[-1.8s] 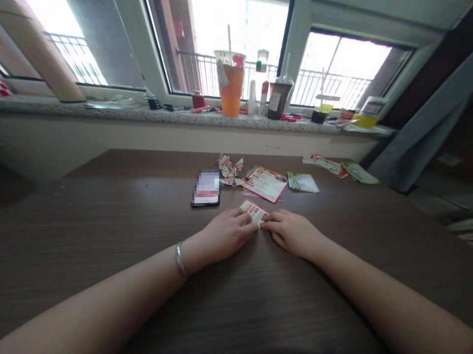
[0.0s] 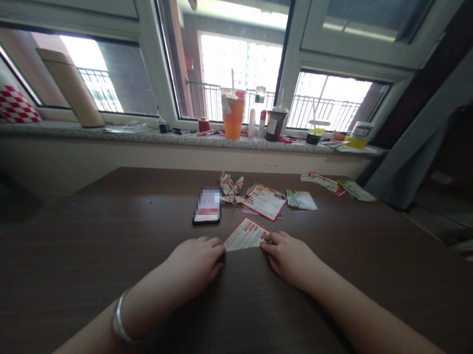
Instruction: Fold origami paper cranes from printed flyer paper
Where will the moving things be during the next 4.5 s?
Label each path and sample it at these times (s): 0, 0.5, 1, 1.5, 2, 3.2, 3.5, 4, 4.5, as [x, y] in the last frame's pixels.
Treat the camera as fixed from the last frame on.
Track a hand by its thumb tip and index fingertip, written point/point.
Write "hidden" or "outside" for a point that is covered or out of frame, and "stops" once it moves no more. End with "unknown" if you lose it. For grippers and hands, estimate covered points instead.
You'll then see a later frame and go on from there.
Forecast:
square printed flyer paper: [247, 236] [247, 238] [248, 240] [248, 272] [251, 267] [244, 272] [243, 280] [244, 276] [244, 266]
left hand: [221, 263]/[226, 259] [212, 265]/[219, 264] [224, 261]/[232, 245] [231, 269]/[236, 245] [235, 281]/[244, 261] [239, 293]/[243, 262] [236, 289]/[239, 272] [241, 300]/[242, 275] [239, 283]/[243, 252]
right hand: [270, 253]/[261, 249] [272, 256]/[262, 250] [270, 257]/[261, 254] [265, 265]/[263, 263] [257, 298]/[255, 254] [261, 296]/[252, 279] [260, 301]/[255, 289] [262, 289]/[258, 290] [265, 276]/[265, 281]

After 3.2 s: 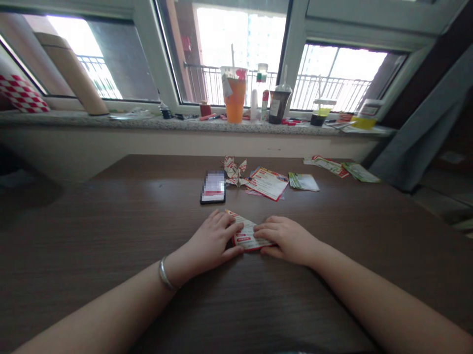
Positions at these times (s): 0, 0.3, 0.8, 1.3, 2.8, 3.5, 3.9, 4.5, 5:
square printed flyer paper: [247, 235] [246, 241] [247, 237] [246, 230] [256, 222] [257, 225] [253, 231] [254, 234] [253, 229]
left hand: [243, 250]/[246, 228] [240, 247]/[243, 236] [244, 254]/[245, 237] [243, 242]/[245, 219] [238, 241]/[235, 212] [241, 251]/[245, 243] [243, 252]/[251, 228] [243, 247]/[252, 230] [241, 239]/[252, 231]
right hand: [261, 252]/[254, 240] [261, 256]/[257, 247] [262, 246]/[259, 248] [265, 238]/[265, 242] [273, 219]/[278, 225] [278, 223]/[270, 213] [272, 243]/[252, 230] [267, 265]/[251, 237] [268, 242]/[255, 242]

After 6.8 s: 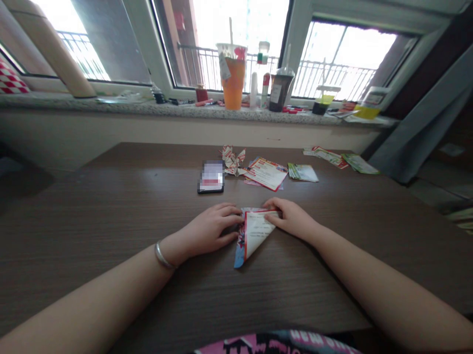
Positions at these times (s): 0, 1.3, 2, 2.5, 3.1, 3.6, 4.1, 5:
square printed flyer paper: [255, 229] [255, 229] [249, 229] [240, 237] [239, 233] [241, 225] [244, 224] [246, 226]
left hand: [238, 234]/[248, 222] [245, 238]/[254, 225] [240, 230]/[247, 216] [235, 218]/[239, 207] [241, 211]/[237, 202] [245, 213]/[242, 213] [245, 216]/[242, 214] [246, 217]/[243, 221]
right hand: [267, 217]/[264, 211] [261, 213]/[258, 216] [263, 229]/[248, 219] [254, 236]/[241, 227] [251, 220]/[247, 217] [255, 219]/[250, 215] [255, 214]/[252, 214] [252, 214]/[253, 216]

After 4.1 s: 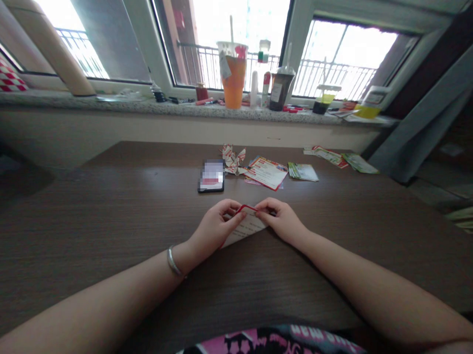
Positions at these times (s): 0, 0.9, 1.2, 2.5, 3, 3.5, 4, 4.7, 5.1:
square printed flyer paper: [246, 223] [248, 225] [248, 227] [240, 221] [237, 215] [235, 213] [240, 221] [248, 242] [252, 226]
left hand: [247, 215]/[244, 213] [247, 216]/[245, 220] [247, 216]/[244, 216] [238, 208]/[234, 215] [231, 202]/[231, 206] [231, 199]/[228, 205] [236, 206]/[230, 208] [246, 220]/[246, 225] [244, 219]/[250, 217]
right hand: [256, 213]/[253, 213] [254, 213]/[254, 215] [253, 214]/[256, 218] [258, 211]/[255, 212] [263, 210]/[261, 209] [263, 208]/[263, 205] [267, 207]/[264, 203] [255, 224]/[256, 226] [260, 215]/[262, 218]

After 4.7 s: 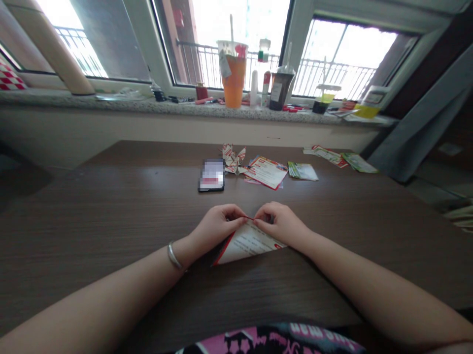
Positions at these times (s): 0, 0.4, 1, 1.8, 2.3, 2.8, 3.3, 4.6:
square printed flyer paper: [248, 241] [252, 225] [257, 214] [259, 214] [257, 213] [256, 212] [255, 214] [251, 229]
left hand: [247, 219]/[246, 223] [244, 218]/[251, 215] [249, 237]/[260, 223] [249, 241]/[261, 228] [248, 241]/[261, 228] [248, 242]/[260, 225] [248, 240]/[260, 227] [246, 227]/[251, 217]
right hand: [255, 222]/[256, 225] [261, 214]/[262, 217] [263, 204]/[264, 207] [264, 203]/[264, 207] [262, 214]/[259, 212] [264, 227]/[262, 227] [263, 218]/[256, 212] [257, 223]/[254, 215]

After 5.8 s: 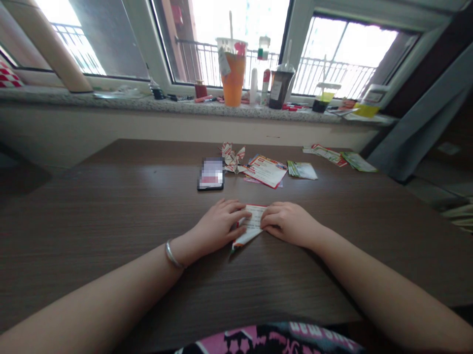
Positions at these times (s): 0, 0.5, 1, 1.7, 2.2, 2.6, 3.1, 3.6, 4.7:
square printed flyer paper: [251, 223] [248, 215] [249, 211] [249, 206] stops
right hand: [265, 228]/[262, 231] [262, 222]/[256, 222] [260, 220]/[253, 219] [259, 217]/[252, 218] [261, 220]/[253, 220] [263, 219]/[256, 219] [274, 216]/[270, 221] [286, 215]/[281, 221] [267, 221]/[256, 219]

